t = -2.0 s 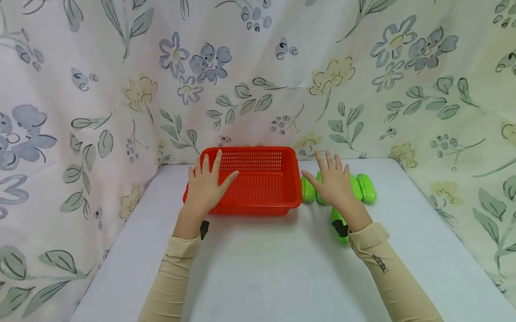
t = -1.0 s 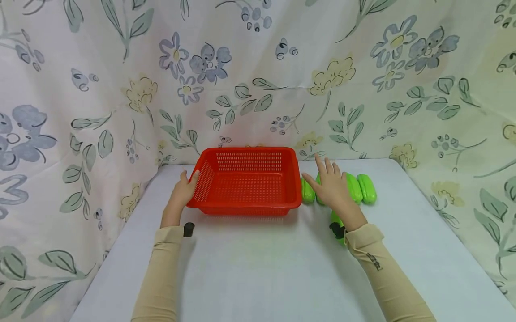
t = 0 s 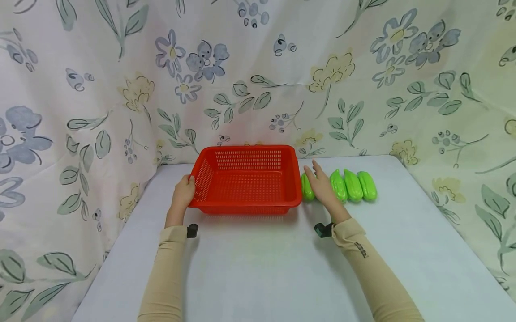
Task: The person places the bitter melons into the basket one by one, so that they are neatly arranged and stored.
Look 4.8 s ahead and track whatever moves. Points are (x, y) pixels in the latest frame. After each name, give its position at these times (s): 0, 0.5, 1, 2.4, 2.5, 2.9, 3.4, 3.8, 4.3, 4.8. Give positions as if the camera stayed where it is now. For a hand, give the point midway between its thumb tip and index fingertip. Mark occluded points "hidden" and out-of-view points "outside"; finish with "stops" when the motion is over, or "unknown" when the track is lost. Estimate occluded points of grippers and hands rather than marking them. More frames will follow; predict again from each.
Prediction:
green bitter melon: (307, 187) (307, 187) (307, 187) (305, 182) (304, 182) (305, 179) (306, 176) (310, 173) (313, 167) (314, 163)
right hand: (310, 163) (309, 168) (308, 172) (305, 181) (306, 181) (308, 178) (309, 175) (313, 169) (317, 163) (319, 158)

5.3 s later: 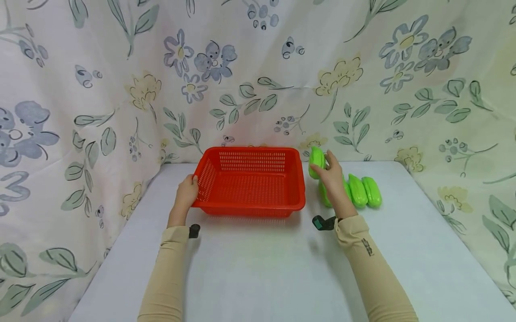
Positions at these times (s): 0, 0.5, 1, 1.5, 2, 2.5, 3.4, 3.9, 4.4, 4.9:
green bitter melon: (317, 163) (307, 156) (295, 154) (287, 153) (277, 153) (266, 154) (242, 159) (230, 161) (220, 164) (214, 168)
right hand: (322, 157) (312, 151) (299, 148) (290, 147) (280, 147) (268, 148) (241, 152) (230, 154) (220, 155) (213, 160)

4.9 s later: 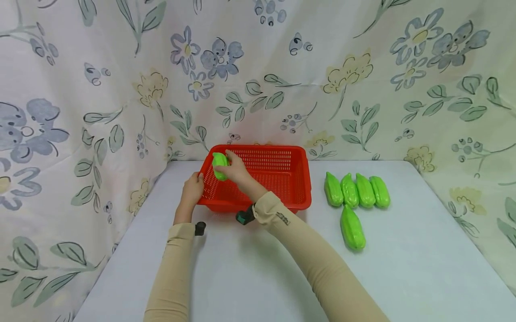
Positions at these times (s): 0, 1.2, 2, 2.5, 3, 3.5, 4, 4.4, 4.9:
green bitter melon: (220, 166) (214, 186) (214, 193) (214, 193) (216, 194) (219, 190) stops
right hand: (219, 158) (210, 177) (209, 188) (209, 188) (209, 190) (209, 184) (212, 179) (213, 175) (217, 168)

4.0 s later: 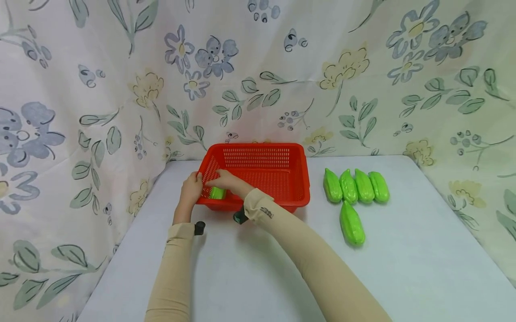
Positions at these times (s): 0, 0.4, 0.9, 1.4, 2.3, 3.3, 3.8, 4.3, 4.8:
right hand: (210, 178) (211, 174) (214, 167) (222, 163) (251, 150) (288, 144) (303, 142) (318, 145) (328, 153)

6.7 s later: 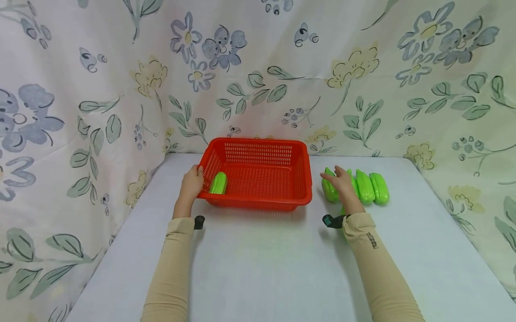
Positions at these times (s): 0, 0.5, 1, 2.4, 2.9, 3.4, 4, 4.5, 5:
green bitter melon: (330, 185) (328, 186) (328, 186) (332, 174) (330, 169) (328, 163) (318, 155) (307, 153) (295, 151)
right hand: (331, 169) (329, 175) (328, 179) (333, 167) (333, 162) (329, 155) (319, 147) (307, 144) (294, 142)

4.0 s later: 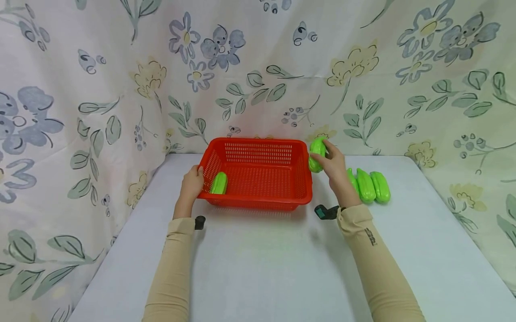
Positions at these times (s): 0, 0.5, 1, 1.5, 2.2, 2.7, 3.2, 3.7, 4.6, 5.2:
green bitter melon: (317, 154) (306, 152) (293, 151) (276, 153) (254, 157) (237, 166) (235, 173) (232, 181) stops
right hand: (319, 146) (307, 143) (293, 142) (275, 144) (250, 148) (232, 157) (227, 168) (223, 177) (224, 177) (224, 181)

